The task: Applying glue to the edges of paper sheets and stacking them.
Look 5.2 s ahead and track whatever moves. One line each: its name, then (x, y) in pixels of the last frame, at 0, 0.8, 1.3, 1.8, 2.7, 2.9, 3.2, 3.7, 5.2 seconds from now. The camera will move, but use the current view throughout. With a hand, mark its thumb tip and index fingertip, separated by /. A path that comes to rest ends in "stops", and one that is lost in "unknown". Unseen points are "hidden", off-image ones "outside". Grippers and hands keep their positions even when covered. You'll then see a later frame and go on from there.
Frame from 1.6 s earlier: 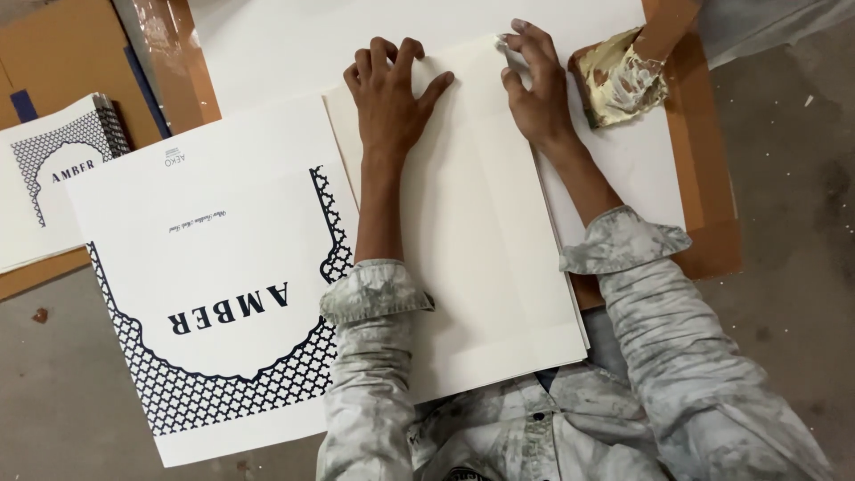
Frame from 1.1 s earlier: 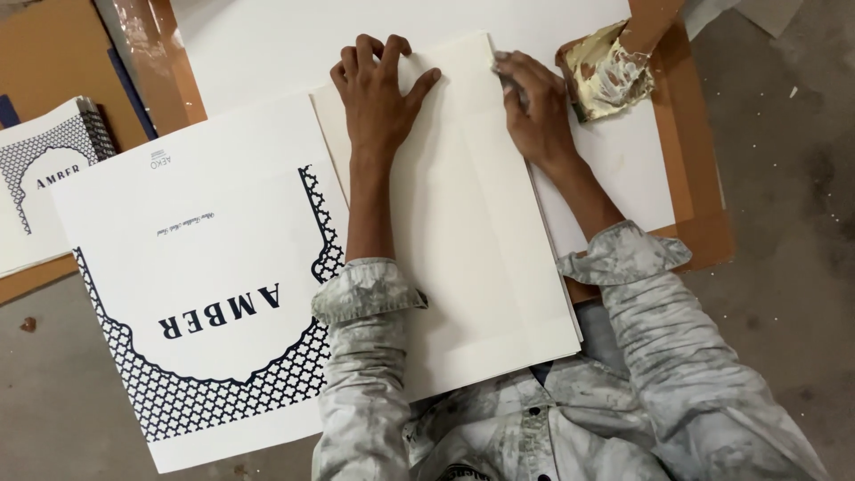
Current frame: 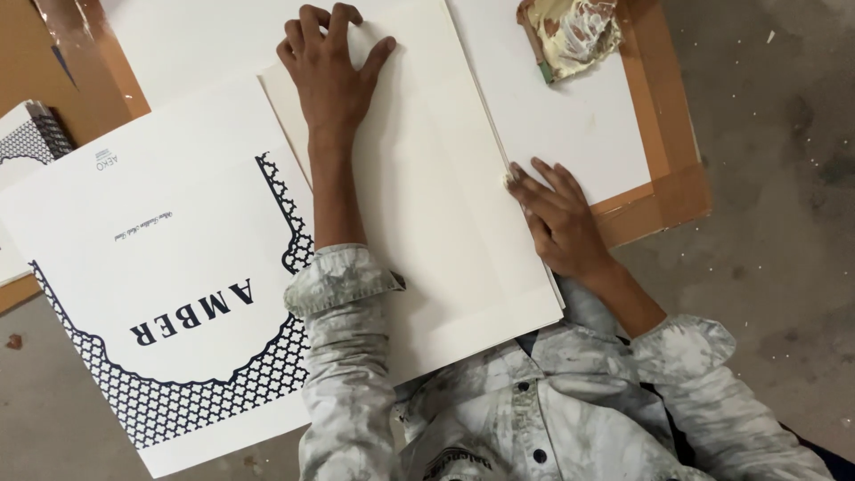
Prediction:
right hand: (530, 208)/(507, 182) (592, 272)/(561, 260) (572, 107)/(574, 75) (584, 104)/(577, 82) (571, 289)/(546, 271) (585, 311)/(556, 291) (603, 331)/(572, 314) (488, 126)/(484, 85) (531, 243)/(525, 204)

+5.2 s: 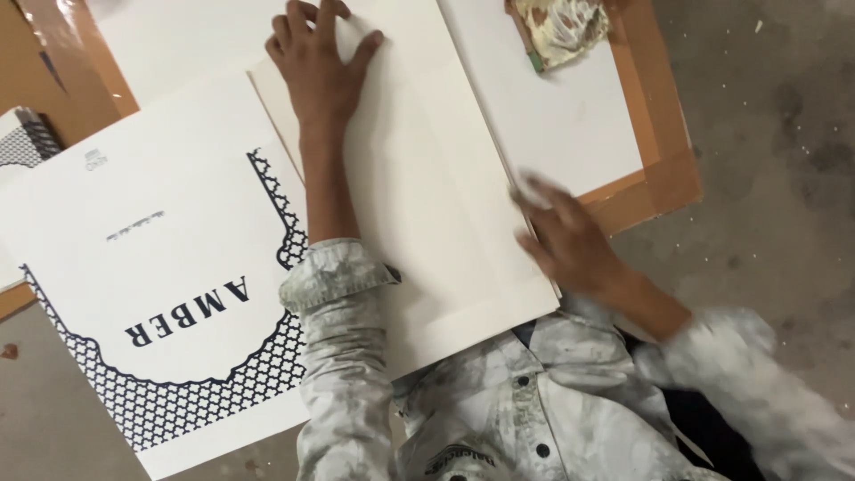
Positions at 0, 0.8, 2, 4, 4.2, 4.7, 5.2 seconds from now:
white paper sheet with AMBER print and a blank panel: (285, 237) (285, 237) (285, 237) hidden outside outside outside
left hand: (377, 39)/(344, 17) (380, 37)/(345, 18) (397, 54)/(345, 8) unknown
right hand: (521, 236)/(515, 197) (441, 41)/(435, 0) (576, 341)/(565, 299) (557, 282)/(596, 217) (577, 256)/(626, 196) (577, 116)/(586, 75) (561, 76)/(561, 42)

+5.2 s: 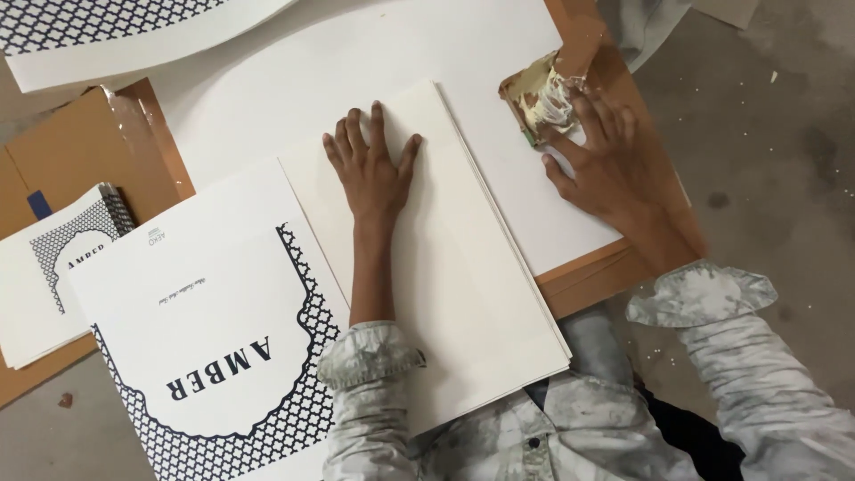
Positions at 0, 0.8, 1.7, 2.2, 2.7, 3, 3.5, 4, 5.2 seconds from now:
right hand: (547, 161)/(543, 132) (558, 159)/(549, 136) (460, 118)/(441, 99) (485, 170)/(461, 148) (510, 232)/(485, 210) (532, 278)/(506, 254) (563, 330)/(536, 311) (593, 359)/(563, 345) (428, 141)/(429, 105)

